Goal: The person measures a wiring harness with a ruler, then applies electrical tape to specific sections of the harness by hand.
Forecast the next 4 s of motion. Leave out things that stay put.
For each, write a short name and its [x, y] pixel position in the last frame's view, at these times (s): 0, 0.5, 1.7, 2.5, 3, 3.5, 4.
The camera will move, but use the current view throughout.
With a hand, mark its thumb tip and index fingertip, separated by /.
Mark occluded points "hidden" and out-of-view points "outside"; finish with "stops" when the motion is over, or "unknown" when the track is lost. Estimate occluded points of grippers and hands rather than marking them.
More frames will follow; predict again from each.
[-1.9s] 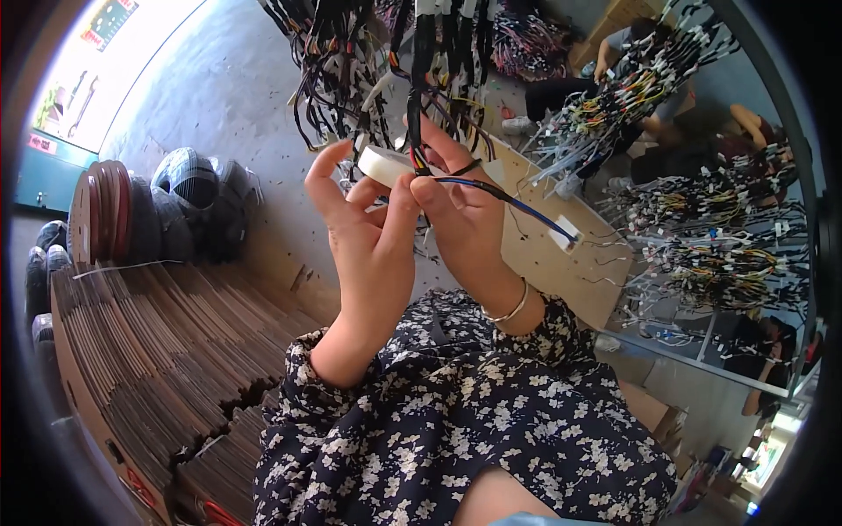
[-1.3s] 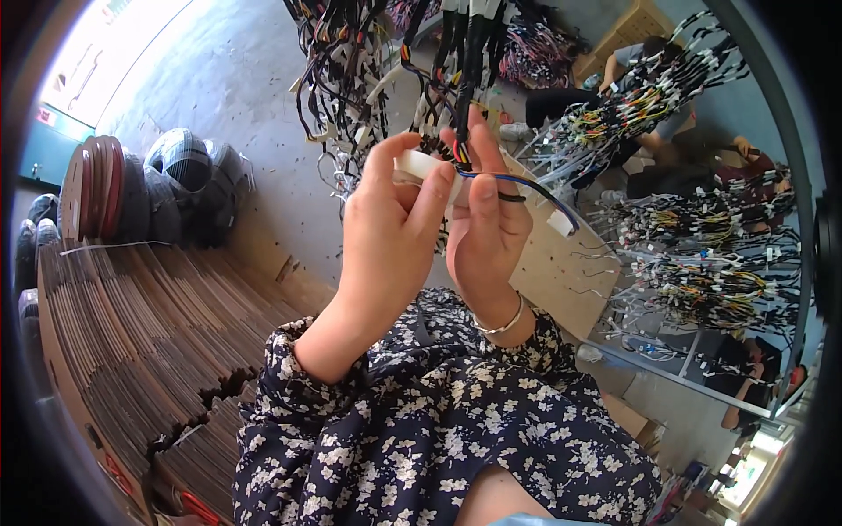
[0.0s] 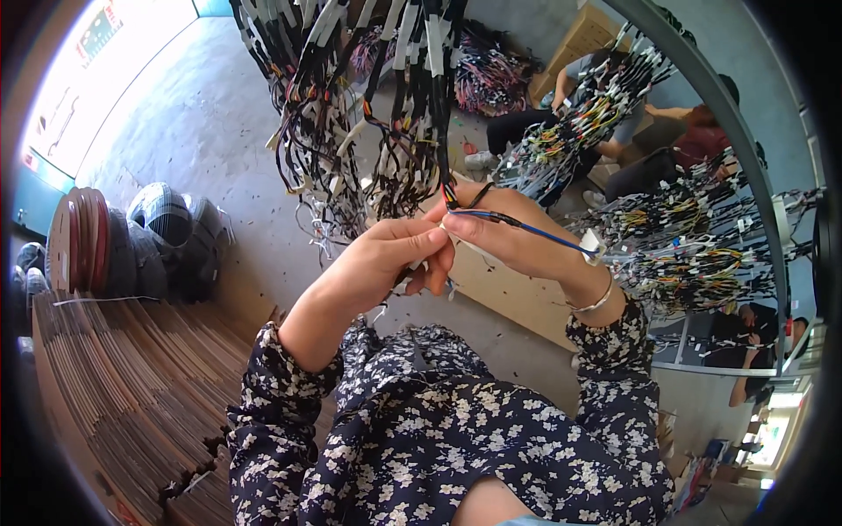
white tape roll: [424, 255] hidden [483, 275] [476, 261] [522, 263] [535, 260] [501, 243]
black wiring harness with white labels: [445, 164] [469, 160] [458, 155] [463, 172] [523, 185] [521, 189] [517, 172]
black wiring harness with white labels: hidden hidden hidden hidden [393, 93] [390, 117] [468, 139]
left hand: [441, 227]/[454, 267] [456, 223]/[457, 257] [460, 226]/[474, 218] [427, 222]/[412, 217] [363, 166]/[343, 137] [364, 177]/[383, 153] [447, 227]/[462, 183]
right hand: [453, 219]/[441, 221] [469, 222]/[471, 227] [489, 241]/[452, 180] [507, 263]/[439, 259] [601, 264]/[464, 227] [603, 258]/[475, 222] [515, 273]/[467, 207]

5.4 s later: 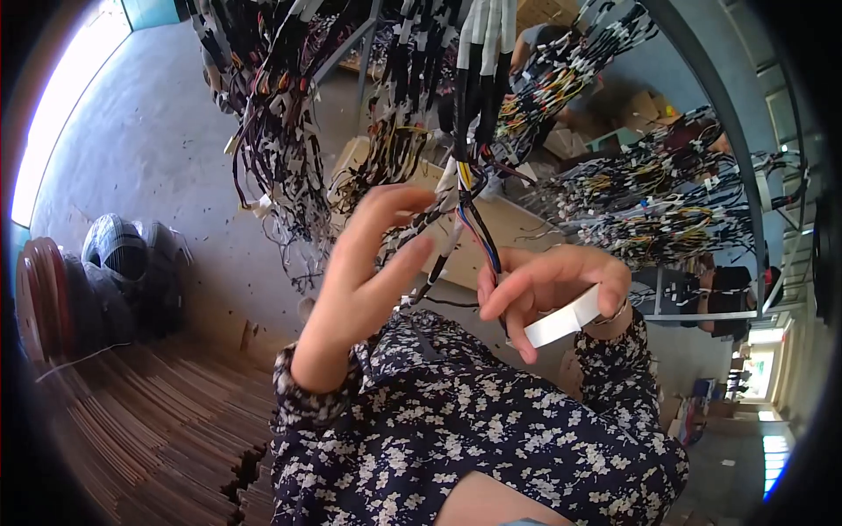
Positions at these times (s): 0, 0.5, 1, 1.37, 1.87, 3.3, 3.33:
white tape roll: [563, 320] [570, 256] [551, 247] [450, 376] [417, 186] [353, 247] [353, 244]
black wiring harness with white labels: [462, 142] [425, 160] [440, 132] [474, 140] [456, 116] [335, 133] [338, 133]
left hand: [438, 237]/[446, 195] [380, 265]/[393, 226] [408, 202]/[400, 194] [450, 183]/[435, 182] [401, 223]/[401, 166] [303, 222]/[312, 224] [305, 221]/[317, 221]
right hand: [610, 305]/[487, 313] [615, 235]/[515, 267] [558, 242]/[514, 217] [457, 352]/[386, 354] [376, 224]/[411, 153] [344, 282]/[339, 219] [345, 280]/[341, 216]

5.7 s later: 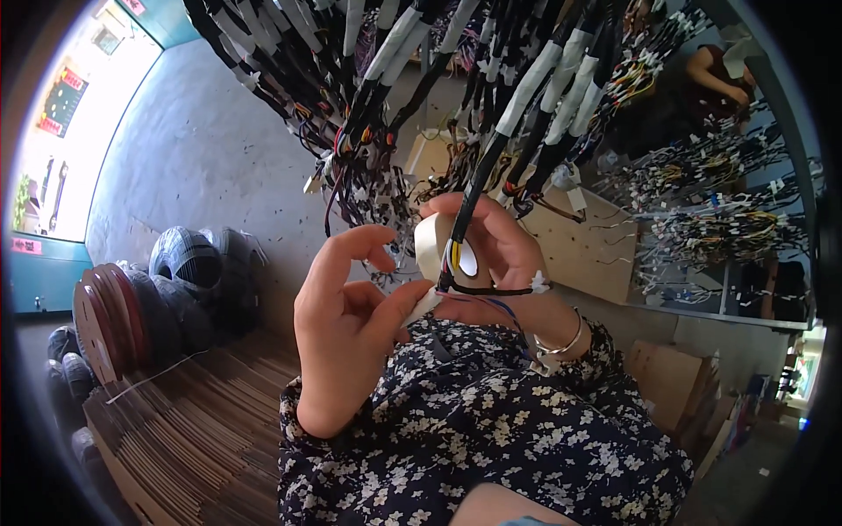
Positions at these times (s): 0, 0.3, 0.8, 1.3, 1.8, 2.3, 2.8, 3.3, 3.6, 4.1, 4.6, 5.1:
white tape roll: [451, 252] [444, 253] [440, 272] [434, 312] [434, 327] [422, 302] [447, 301] [448, 335] [455, 339] [456, 324] [458, 310] [459, 295]
black wiring harness with white labels: [467, 210] [464, 214] [445, 215] [447, 218] [443, 229] [442, 236] [444, 228] [445, 228] [456, 228] [429, 224] [432, 219] [474, 226]
left hand: [416, 285]/[384, 238] [413, 273]/[407, 258] [387, 277]/[384, 271] [396, 287]/[389, 281] [390, 307]/[386, 297] [391, 314]/[382, 305] [403, 310]/[389, 301] [404, 309]/[389, 301] [409, 316]/[402, 306] [403, 292]/[408, 290] [407, 278]/[413, 275] [447, 298]/[444, 288]
right hand: [438, 319]/[438, 206] [432, 310]/[427, 213] [408, 333]/[392, 255] [439, 317]/[403, 266] [436, 337]/[390, 278] [414, 369]/[376, 277] [437, 336]/[389, 285] [432, 327]/[391, 288] [448, 331]/[410, 293] [424, 302]/[406, 273] [488, 258]/[453, 266] [478, 324]/[435, 277]

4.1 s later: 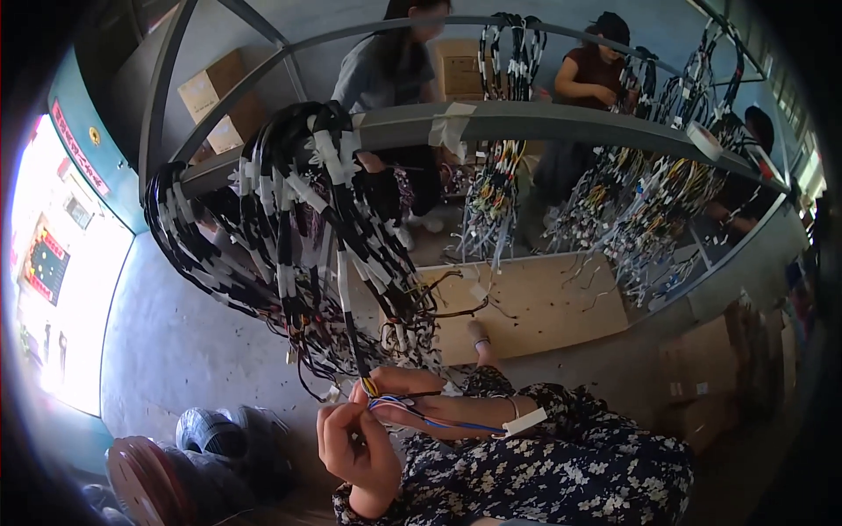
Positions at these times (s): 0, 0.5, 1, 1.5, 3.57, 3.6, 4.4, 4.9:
white tape roll: [391, 417] [388, 408] [385, 398] [384, 414] [416, 407] [416, 409] [456, 403] [440, 404]
black wiring harness with white labels: [360, 362] [359, 358] [379, 354] [377, 364] [358, 350] [358, 352] [403, 339] [401, 340]
left hand: [359, 409]/[361, 406] [359, 399]/[361, 397] [384, 404]/[375, 397] [384, 422]/[374, 415] [378, 401]/[374, 385] [378, 401]/[372, 385] [399, 417]/[398, 390] [396, 411]/[399, 390]
right hand: [376, 411]/[359, 397] [406, 370]/[388, 383] [398, 411]/[372, 393] [404, 412]/[363, 401] [384, 389]/[386, 387] [385, 392]/[384, 386] [424, 366]/[416, 393] [422, 368]/[417, 380]

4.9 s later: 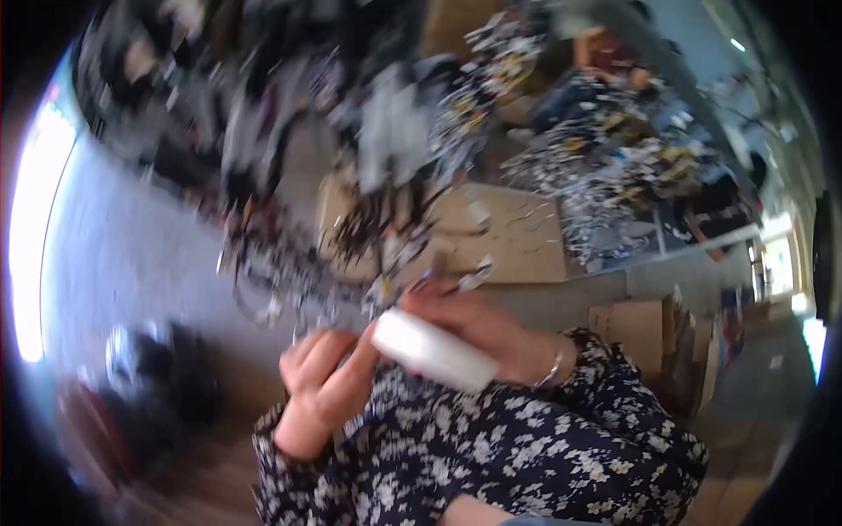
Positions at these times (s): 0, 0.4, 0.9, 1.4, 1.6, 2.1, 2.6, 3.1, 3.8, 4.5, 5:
white tape roll: [433, 351] [290, 353] [295, 339] [307, 322] [323, 318] [325, 318] [351, 322] [362, 326] [381, 319] [416, 326] [429, 320]
black wiring harness with white labels: [382, 256] [333, 268] [339, 279] [349, 278] [356, 277] [360, 275] [393, 279] [392, 275] [383, 254] [384, 251] [412, 237]
left hand: [362, 352]/[371, 326] [335, 336]/[335, 315] [336, 349]/[341, 338] [328, 338]/[358, 364] [331, 340]/[360, 376] [344, 319]/[336, 301] [382, 334]/[327, 315] [370, 321]/[336, 303] [378, 308]/[365, 287] [381, 341]/[351, 325] [389, 321]/[382, 281]
right hand: [411, 301]/[402, 315] [376, 307]/[363, 344] [373, 327]/[387, 347] [383, 355]/[351, 337] [395, 361]/[371, 351] [419, 357]/[409, 339] [478, 309]/[444, 315] [468, 331]/[439, 325] [415, 330]/[407, 251] [418, 353]/[384, 324] [406, 305]/[398, 287]

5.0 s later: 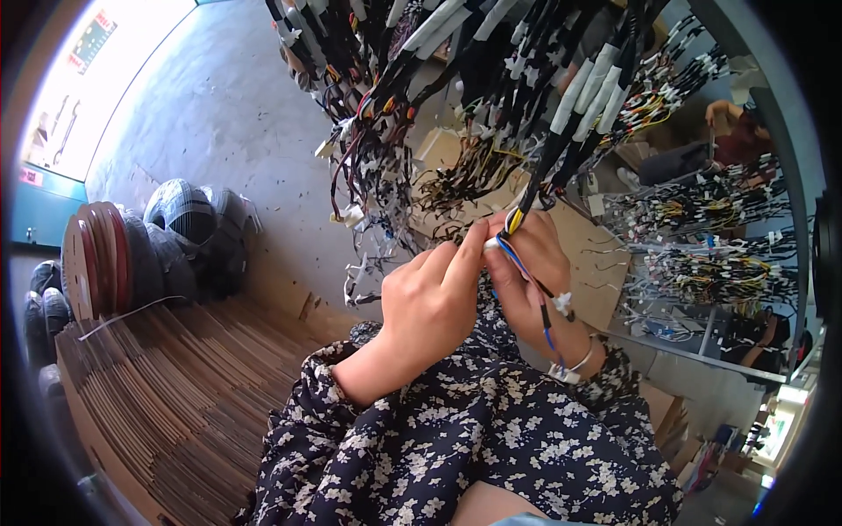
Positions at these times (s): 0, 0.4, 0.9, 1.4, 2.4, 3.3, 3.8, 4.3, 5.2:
white tape roll: [504, 275] [511, 276] [520, 278] [531, 295] [559, 341] [580, 273] [541, 258] [510, 352] [541, 371]
black wiring harness with white labels: [530, 191] [543, 191] [526, 184] [479, 156] [492, 190] [575, 164] [555, 143] hidden hidden
black wiring harness with white labels: hidden hidden hidden hidden hidden [380, 86] [383, 87] [505, 202] [541, 209]
left hand: [466, 260]/[481, 220] [480, 260]/[500, 220] [482, 250]/[488, 234] [436, 222]/[435, 209] [461, 242]/[446, 182] [364, 145]/[338, 118] [402, 138]/[388, 129] [464, 243]/[478, 245] [488, 324]/[492, 308]
right hand: [491, 252]/[491, 233] [501, 242]/[504, 223] [507, 230]/[491, 238] [423, 285]/[425, 277] [545, 380]/[516, 242] [576, 268]/[542, 189] [522, 263]/[558, 174] [537, 357]/[478, 325] [533, 394]/[510, 316]

